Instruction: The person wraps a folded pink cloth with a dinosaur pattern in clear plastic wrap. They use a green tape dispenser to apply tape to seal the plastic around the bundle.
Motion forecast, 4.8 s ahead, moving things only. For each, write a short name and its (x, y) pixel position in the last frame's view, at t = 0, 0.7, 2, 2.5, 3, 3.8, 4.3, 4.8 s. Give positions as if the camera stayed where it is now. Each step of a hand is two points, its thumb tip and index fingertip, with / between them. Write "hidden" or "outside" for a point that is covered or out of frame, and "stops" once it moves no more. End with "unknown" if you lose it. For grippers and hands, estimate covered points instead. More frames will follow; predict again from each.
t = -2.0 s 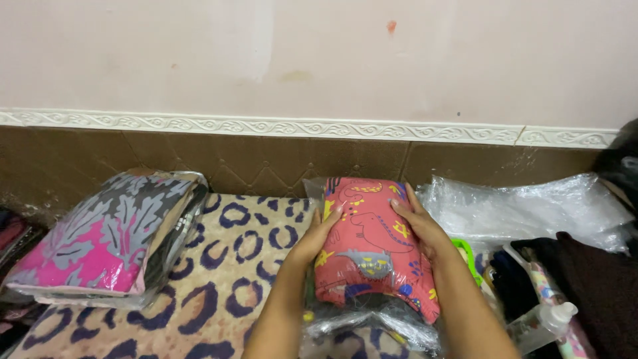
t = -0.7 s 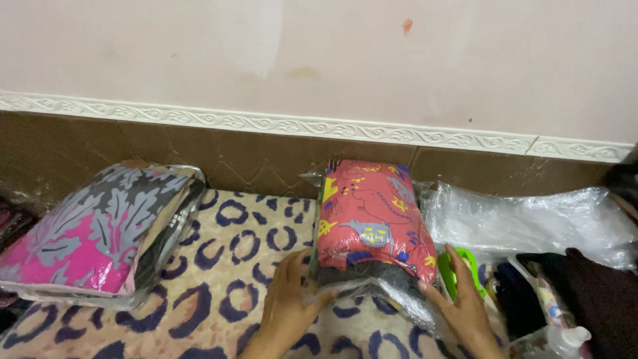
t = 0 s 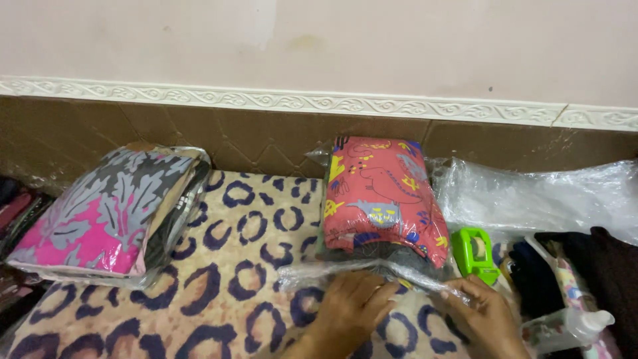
left hand: (394, 302)/(396, 284) (415, 289)/(418, 273) (405, 279)/(405, 267) (427, 303)/(430, 326) (435, 287)/(451, 291) (438, 298)/(454, 286) (432, 288)/(453, 292) (432, 297)/(418, 301)
right hand: (448, 300)/(447, 289) (450, 294)/(447, 304) (445, 290)/(446, 303) (447, 296)/(439, 295) (457, 299)/(447, 310) (453, 303)/(442, 301) (471, 309)/(468, 318) (462, 308)/(455, 319)

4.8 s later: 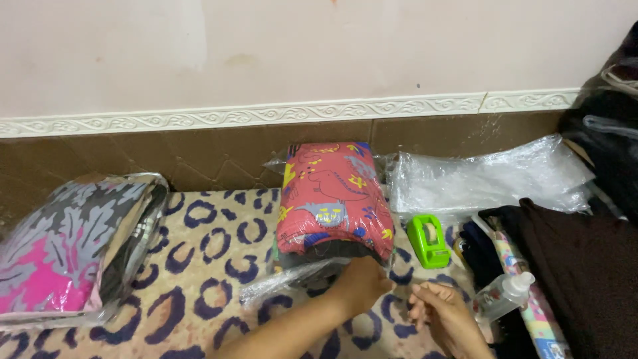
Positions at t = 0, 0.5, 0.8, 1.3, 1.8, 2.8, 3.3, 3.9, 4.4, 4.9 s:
left hand: (388, 283)/(376, 290) (391, 266)/(386, 262) (368, 263)/(369, 260) (354, 269)/(354, 265) (351, 276)/(348, 265) (346, 264)/(347, 256) (344, 262)/(339, 257) (346, 258)/(337, 254) stops
right hand: (418, 290)/(412, 301) (384, 300)/(381, 291) (371, 287)/(369, 274) (365, 281)/(363, 275) (364, 280)/(359, 265) (365, 272)/(360, 261) (353, 270)/(354, 260) (364, 265)/(363, 259) (441, 240)/(443, 239) (437, 244)/(437, 248)

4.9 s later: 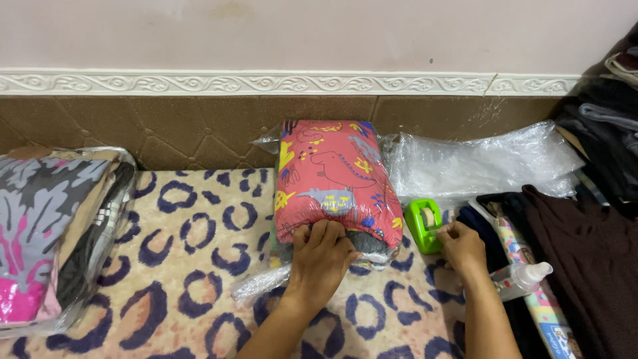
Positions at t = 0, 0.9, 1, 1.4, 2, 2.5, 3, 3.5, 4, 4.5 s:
strip of clear tape: (439, 230) (434, 237) (436, 239) (438, 240) (438, 246) (377, 270) (360, 260) (361, 259) (358, 262) (364, 258)
left hand: (359, 250)/(347, 249) (359, 249)/(348, 246) (360, 249)/(349, 245) (360, 250)/(349, 246) (359, 249)/(348, 246) (359, 250)/(350, 249) (357, 253)/(349, 250) (356, 252)/(351, 250) (364, 271)/(352, 254) (353, 257)/(355, 251)
right hand: (442, 234)/(441, 237) (449, 232)/(442, 237) (449, 233)/(442, 237) (448, 241)/(442, 241) (450, 245)/(446, 246) (389, 278)/(386, 271) (367, 265)/(366, 263) (367, 261)/(367, 257) (368, 264)/(369, 261) (370, 272)/(372, 250)

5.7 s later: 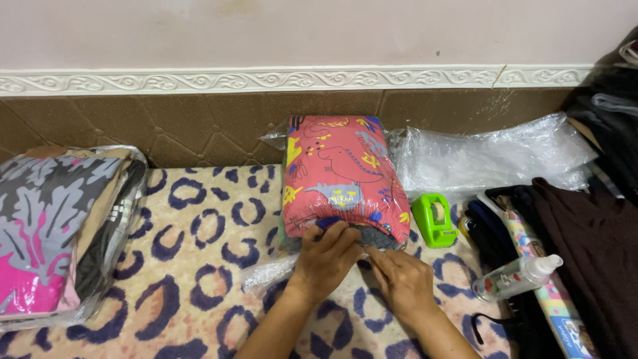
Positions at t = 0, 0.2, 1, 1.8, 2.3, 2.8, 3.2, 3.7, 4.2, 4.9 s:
left hand: (361, 247)/(358, 245) (360, 247)/(355, 245) (358, 244)/(355, 243) (337, 276)/(323, 254) (298, 264)/(291, 284) (308, 289)/(303, 254) (296, 286)/(298, 280) (295, 267)/(295, 273) (292, 258)/(295, 273) (294, 280)/(287, 275)
right hand: (375, 264)/(370, 246) (374, 258)/(370, 250) (365, 253)/(375, 260) (353, 277)/(351, 257) (340, 276)/(334, 246) (313, 266)/(308, 263) (313, 274)/(316, 270) (309, 270)/(306, 259) (305, 270)/(299, 255) (305, 269)/(304, 263)

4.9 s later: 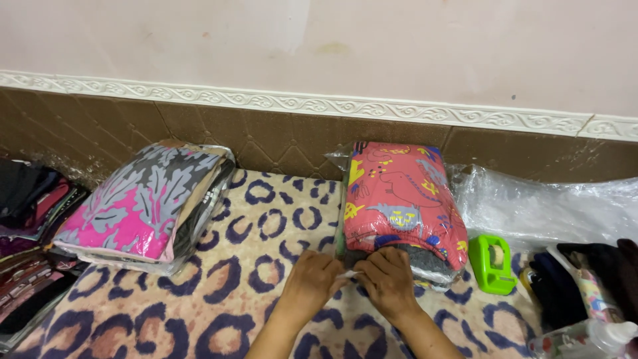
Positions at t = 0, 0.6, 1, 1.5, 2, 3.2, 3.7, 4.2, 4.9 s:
left hand: (345, 280)/(339, 273) (336, 265)/(338, 272) (337, 276)/(346, 277) (348, 284)/(349, 279) (350, 287)/(356, 290) (345, 277)/(351, 258) (349, 269)/(353, 264) (356, 268)/(359, 261) (376, 290)/(378, 269)
right hand: (356, 272)/(356, 266) (365, 275)/(370, 277) (355, 276)/(354, 294) (350, 275)/(360, 290) (348, 277)/(352, 282) (351, 285)/(347, 276) (361, 271)/(354, 263) (364, 266)/(375, 286) (377, 273)/(371, 270)

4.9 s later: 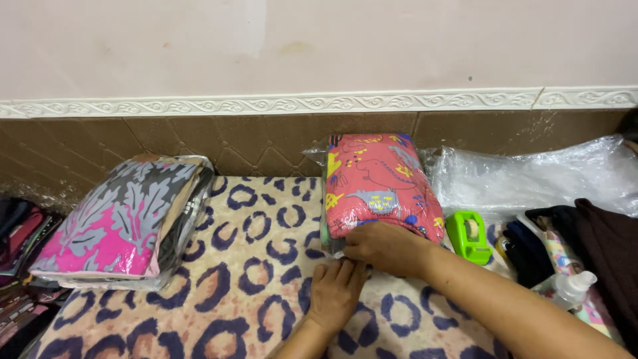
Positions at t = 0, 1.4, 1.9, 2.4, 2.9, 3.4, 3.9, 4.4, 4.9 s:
left hand: (362, 276)/(362, 255) (359, 253)/(362, 248) (359, 251)/(358, 243) (359, 250)/(354, 239) (361, 254)/(361, 242) (360, 247)/(357, 245) stops
right hand: (361, 259)/(355, 257) (366, 247)/(370, 247) (372, 253)/(367, 247) (372, 252)/(367, 243) (371, 250)/(366, 243) (460, 227)/(466, 211) (486, 244)/(488, 242) (482, 243)/(484, 243) (482, 239)/(478, 242)

